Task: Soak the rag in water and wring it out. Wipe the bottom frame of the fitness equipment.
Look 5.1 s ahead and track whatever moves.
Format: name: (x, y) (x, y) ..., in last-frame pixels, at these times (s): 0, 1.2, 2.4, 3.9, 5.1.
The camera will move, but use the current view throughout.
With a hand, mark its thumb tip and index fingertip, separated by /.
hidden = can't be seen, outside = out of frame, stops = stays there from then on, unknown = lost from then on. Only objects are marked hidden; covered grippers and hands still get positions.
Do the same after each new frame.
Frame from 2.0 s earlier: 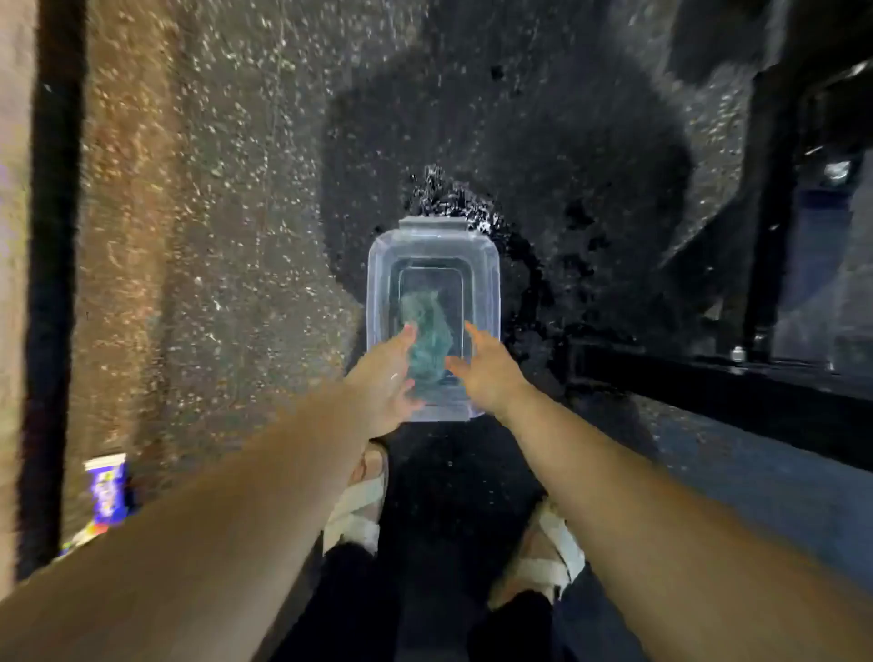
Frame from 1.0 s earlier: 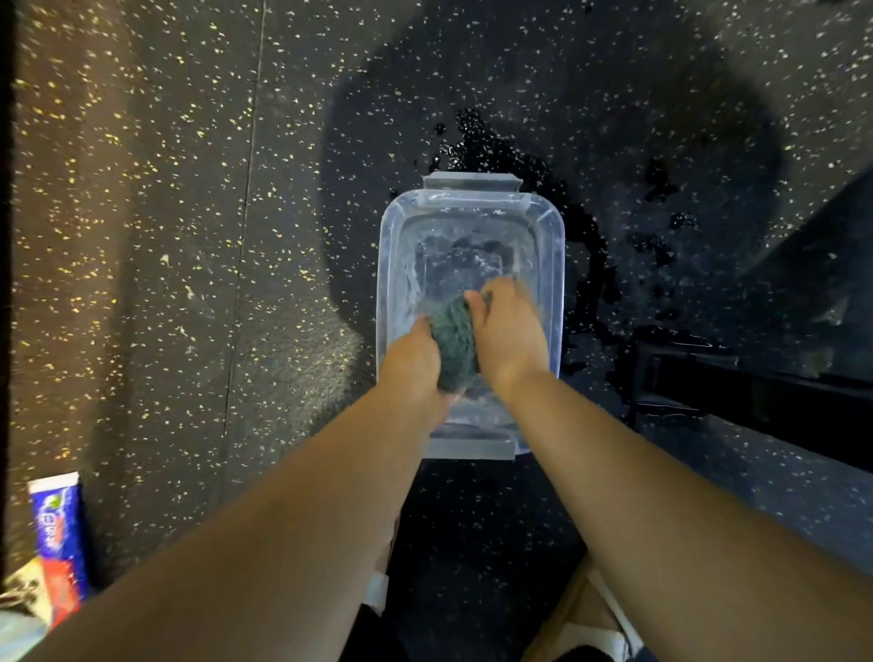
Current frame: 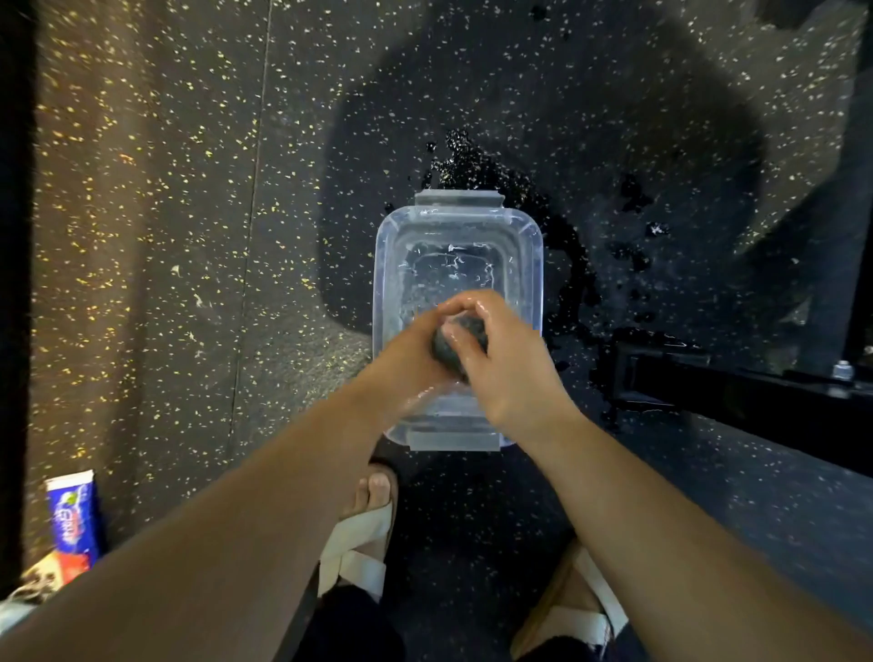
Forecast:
teal cleaning rag: (457, 343) (442, 321) (456, 344) hidden hidden
left hand: (476, 381)/(479, 318) (489, 348)/(498, 316) (427, 346)/(440, 350) unknown
right hand: (448, 321)/(435, 307) (443, 308)/(421, 272) (462, 305)/(470, 351) unknown

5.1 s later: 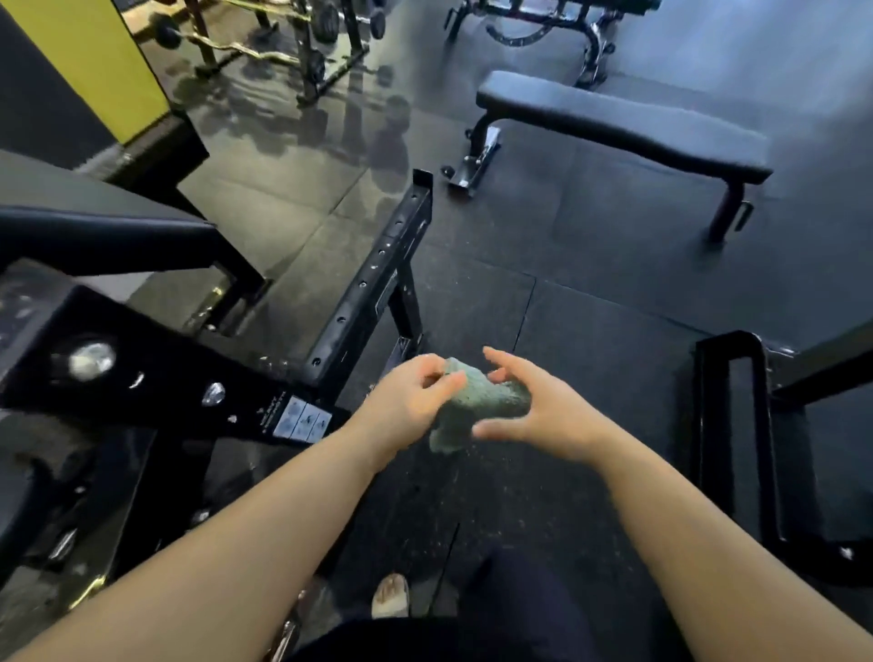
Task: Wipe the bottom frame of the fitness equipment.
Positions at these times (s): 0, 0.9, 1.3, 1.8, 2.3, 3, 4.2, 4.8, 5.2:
teal cleaning rag: (472, 400) (488, 221) (455, 165) (399, 179) (404, 210) (386, 241) (424, 197) (389, 248) (409, 222)
left hand: (462, 372)/(464, 385) (481, 224)/(475, 203) (449, 174)/(450, 169) (409, 235)/(393, 235) (402, 251)/(377, 253) (403, 254)/(375, 259) (430, 222)/(423, 239) (425, 215)/(419, 230) (417, 215)/(412, 227)
right hand: (466, 427)/(472, 355) (496, 225)/(477, 215) (448, 162)/(429, 168) (397, 182)/(381, 176) (412, 214)/(389, 206) (395, 239)/(384, 241) (428, 193)/(428, 204) (389, 243)/(392, 249) (409, 214)/(410, 229)

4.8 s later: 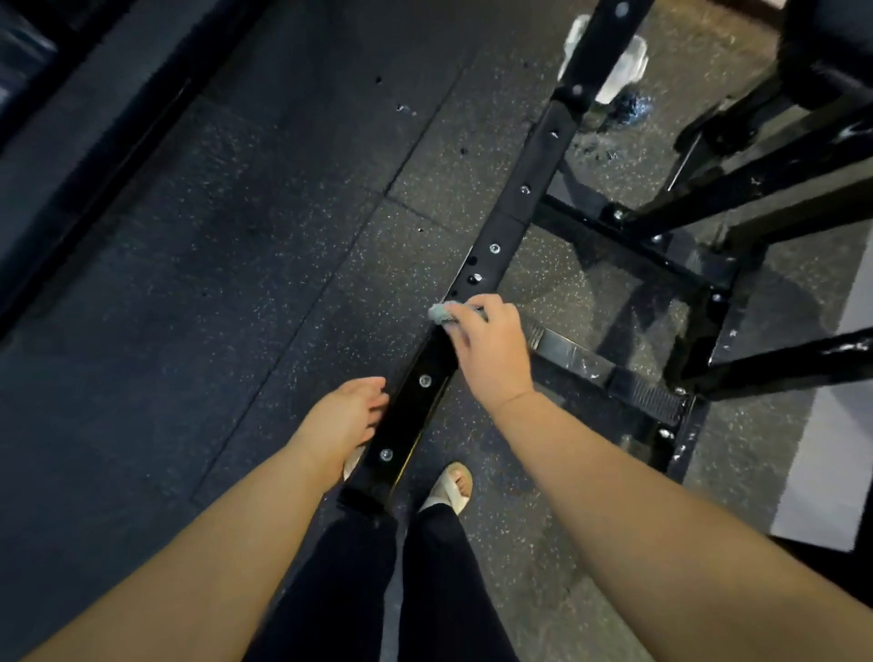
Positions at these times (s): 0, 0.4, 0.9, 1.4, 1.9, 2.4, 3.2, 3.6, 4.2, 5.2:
teal cleaning rag: (450, 314) (406, 376) (443, 325) (467, 288) (467, 268) (477, 298) (495, 299) (440, 292) (454, 326) (536, 122)
left hand: (373, 394)/(387, 384) (390, 386)/(401, 385) (394, 347)/(410, 338) (434, 323)/(431, 307) (436, 325)/(438, 304) (434, 326)/(437, 307) (422, 324)/(438, 307) (414, 317)/(428, 309) (414, 303)/(421, 294) (467, 227)/(481, 219)
right hand: (449, 327)/(444, 315) (406, 382)/(406, 372) (453, 325)/(438, 311) (480, 286)/(464, 273) (474, 281)/(463, 264) (483, 292)/(465, 279) (482, 269)/(458, 250) (458, 314)/(430, 301) (457, 338)/(432, 339) (545, 148)/(526, 132)

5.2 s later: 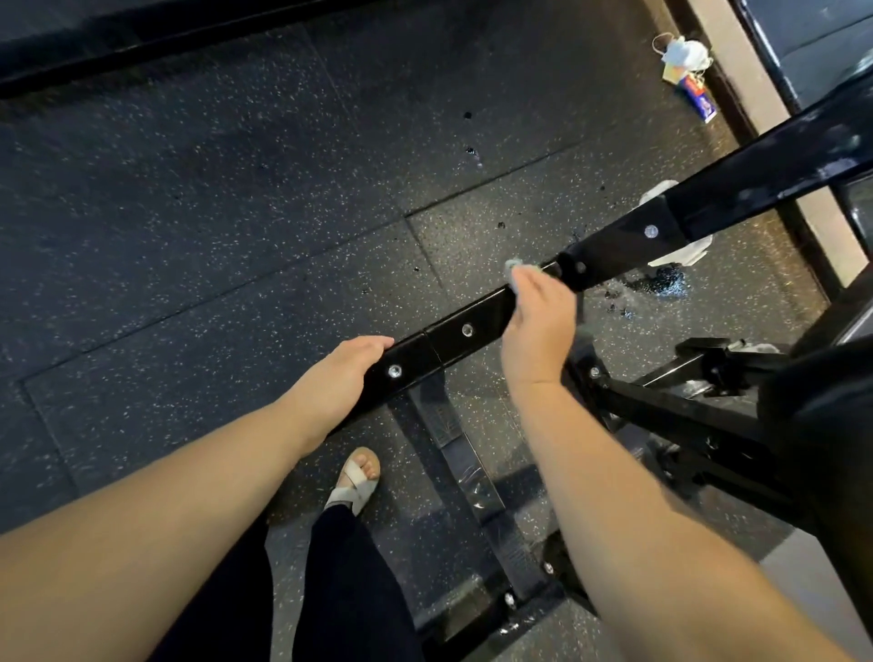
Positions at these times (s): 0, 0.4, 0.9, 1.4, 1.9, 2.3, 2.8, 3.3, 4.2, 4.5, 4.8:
teal cleaning rag: (524, 274) (538, 263) (453, 337) (146, 478) (91, 504) (214, 439) (279, 432) (399, 378) (372, 355) (486, 403) (390, 408)
left hand: (374, 339)/(402, 336) (375, 338)/(403, 332) (186, 419)/(212, 399) (67, 517)/(97, 476) (11, 567)/(34, 515) (3, 570)/(24, 529) (59, 546)/(94, 495) (269, 432)/(281, 388) (340, 422)/(361, 365) (345, 443)/(338, 373) (339, 444)/(345, 371)
right hand: (517, 303)/(511, 276) (545, 287)/(537, 261) (469, 328)/(471, 294) (195, 527)/(146, 499) (116, 542)/(88, 519) (235, 465)/(217, 438) (300, 462)/(283, 444) (393, 379)/(393, 350) (385, 385)/(379, 363) (498, 397)/(515, 374) (345, 418)/(392, 398)

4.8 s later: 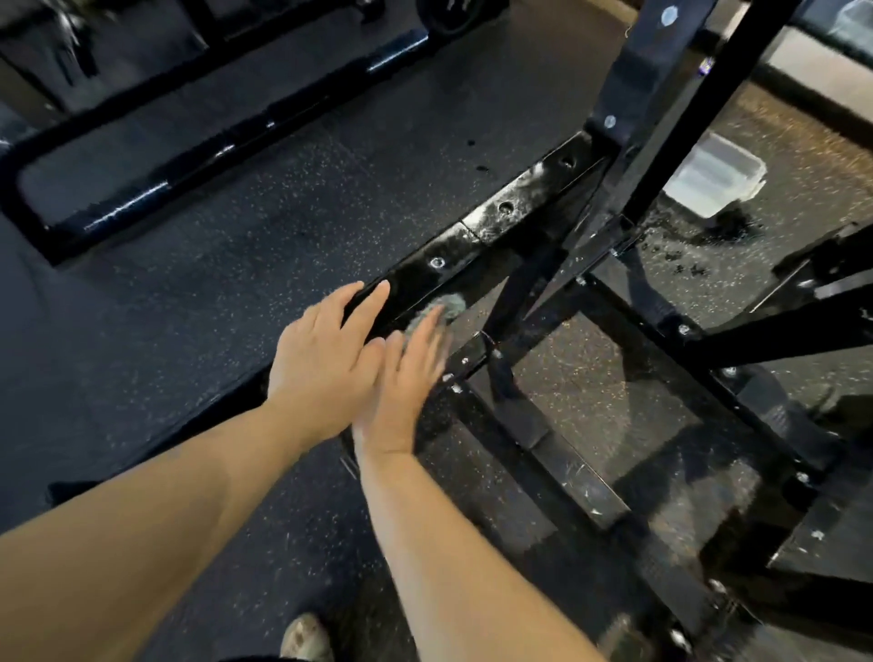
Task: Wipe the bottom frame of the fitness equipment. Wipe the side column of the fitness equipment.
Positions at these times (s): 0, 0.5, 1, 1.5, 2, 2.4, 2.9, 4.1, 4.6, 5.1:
teal cleaning rag: (441, 313) (519, 282) (527, 242) (586, 194) (518, 252) (484, 275) (396, 362) (419, 336) (297, 443) (235, 497)
left hand: (388, 330)/(382, 274) (379, 323)/(380, 275) (398, 299)/(382, 285) (474, 232)/(459, 195) (475, 232)/(461, 195) (444, 254)/(435, 236) (313, 366)/(290, 330) (285, 426)/(244, 352) (105, 473)/(69, 477) (108, 481)/(73, 494)
right hand: (396, 332)/(440, 302) (524, 271)/(557, 249) (517, 254)/(549, 216) (568, 203)/(605, 178) (498, 268)/(533, 228) (467, 288)/(501, 251) (391, 367)/(398, 353) (408, 349)/(443, 312) (277, 450)/(281, 439) (232, 502)/(217, 492)

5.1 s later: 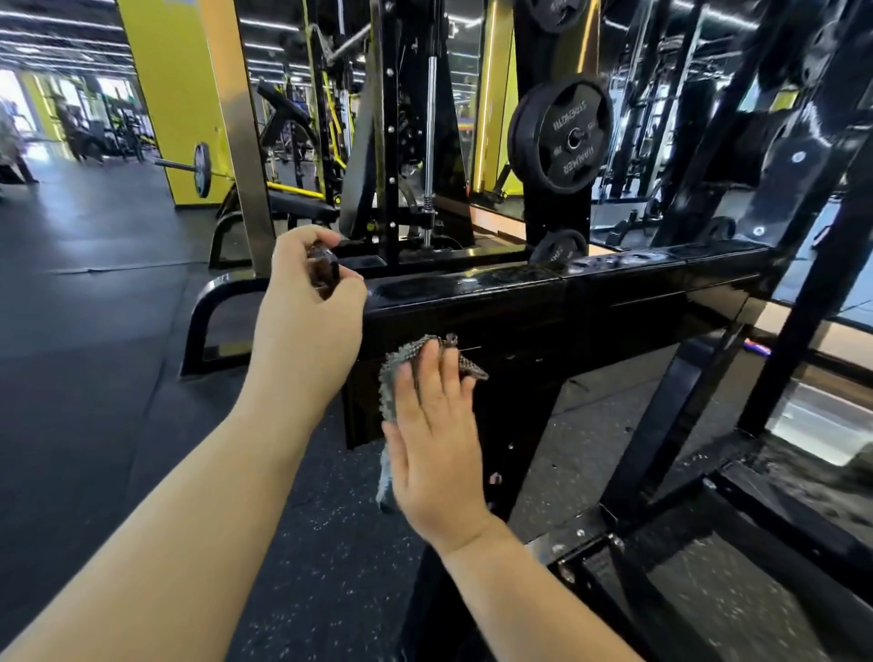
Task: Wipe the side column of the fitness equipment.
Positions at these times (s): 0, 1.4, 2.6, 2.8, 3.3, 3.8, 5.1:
teal cleaning rag: (413, 386) (556, 344) (530, 379) (501, 501) (495, 507) (521, 435) (522, 446)
left hand: (346, 273)/(345, 233) (456, 267)/(472, 210) (429, 466)/(460, 443) (427, 474)/(451, 447) (424, 478)/(442, 456) (450, 446)/(467, 429) (433, 466)/(457, 447)
right hand: (394, 410)/(416, 348) (558, 317)/(613, 284) (509, 390)/(561, 363) (488, 501)/(531, 477) (502, 506)/(508, 472) (507, 448)/(544, 418) (505, 456)/(551, 441)

